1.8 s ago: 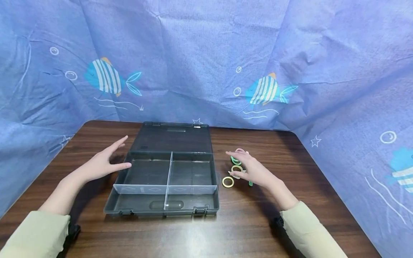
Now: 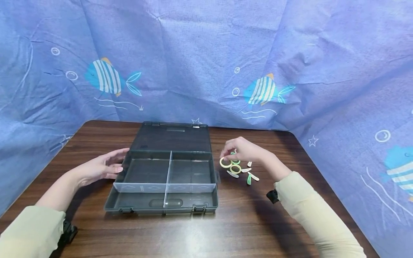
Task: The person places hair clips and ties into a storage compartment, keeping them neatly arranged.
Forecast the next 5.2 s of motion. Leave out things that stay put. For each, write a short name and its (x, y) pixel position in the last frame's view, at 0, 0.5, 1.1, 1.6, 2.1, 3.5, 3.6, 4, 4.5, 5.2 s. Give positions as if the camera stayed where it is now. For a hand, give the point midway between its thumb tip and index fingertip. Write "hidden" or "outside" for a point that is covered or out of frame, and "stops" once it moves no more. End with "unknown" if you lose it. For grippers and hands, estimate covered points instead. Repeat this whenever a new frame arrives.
yellow hair tie: (226, 162) (209, 149) (178, 143) (153, 148) (136, 167) (130, 183) stops
right hand: (223, 160) (206, 146) (174, 140) (148, 145) (132, 164) (130, 176) (130, 175) (136, 169) (147, 167) (183, 164)

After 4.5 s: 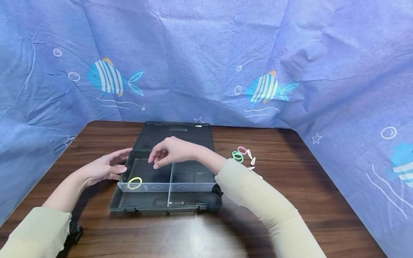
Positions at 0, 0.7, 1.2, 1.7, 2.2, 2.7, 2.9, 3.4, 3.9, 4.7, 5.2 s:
yellow hair tie: (238, 167) (238, 167) (238, 167) (238, 167) (238, 167) (238, 168) (238, 168) (238, 168) (234, 165) (212, 153) (194, 149)
right hand: (150, 167) (187, 164) (219, 155) (237, 160) (239, 163) (238, 165) (237, 166) (238, 166) (234, 162) (212, 148) (192, 145)

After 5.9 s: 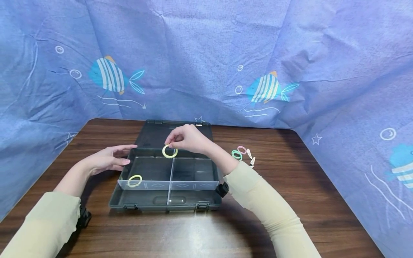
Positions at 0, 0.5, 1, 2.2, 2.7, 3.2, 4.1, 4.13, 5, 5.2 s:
yellow hair tie: (170, 150) (158, 158) (155, 171) (149, 181) stops
right hand: (166, 147) (154, 154) (150, 167) (144, 177) (146, 175) (153, 175) (185, 166) (186, 165) (226, 152) (232, 151)

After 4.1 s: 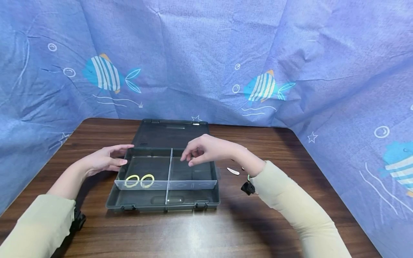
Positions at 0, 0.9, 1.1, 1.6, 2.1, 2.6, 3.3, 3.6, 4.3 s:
right hand: (185, 165) (225, 151) (230, 150) (236, 150) (235, 151) (234, 153) (235, 153) (236, 153) (236, 150)

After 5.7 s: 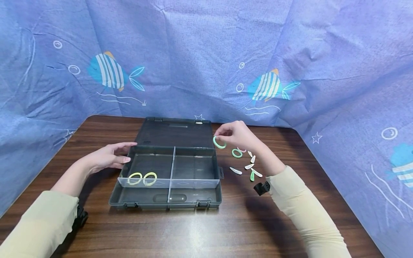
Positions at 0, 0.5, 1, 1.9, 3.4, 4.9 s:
mint green hair tie: (219, 142) (201, 142) (182, 148) (162, 166) (164, 180) (164, 180)
right hand: (216, 139) (197, 138) (177, 145) (156, 163) (157, 176) (190, 161)

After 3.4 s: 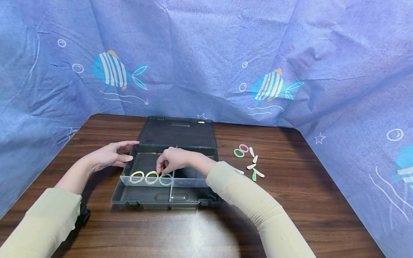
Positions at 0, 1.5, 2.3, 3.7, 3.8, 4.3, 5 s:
right hand: (159, 175) (192, 160) (229, 147) (238, 149) stops

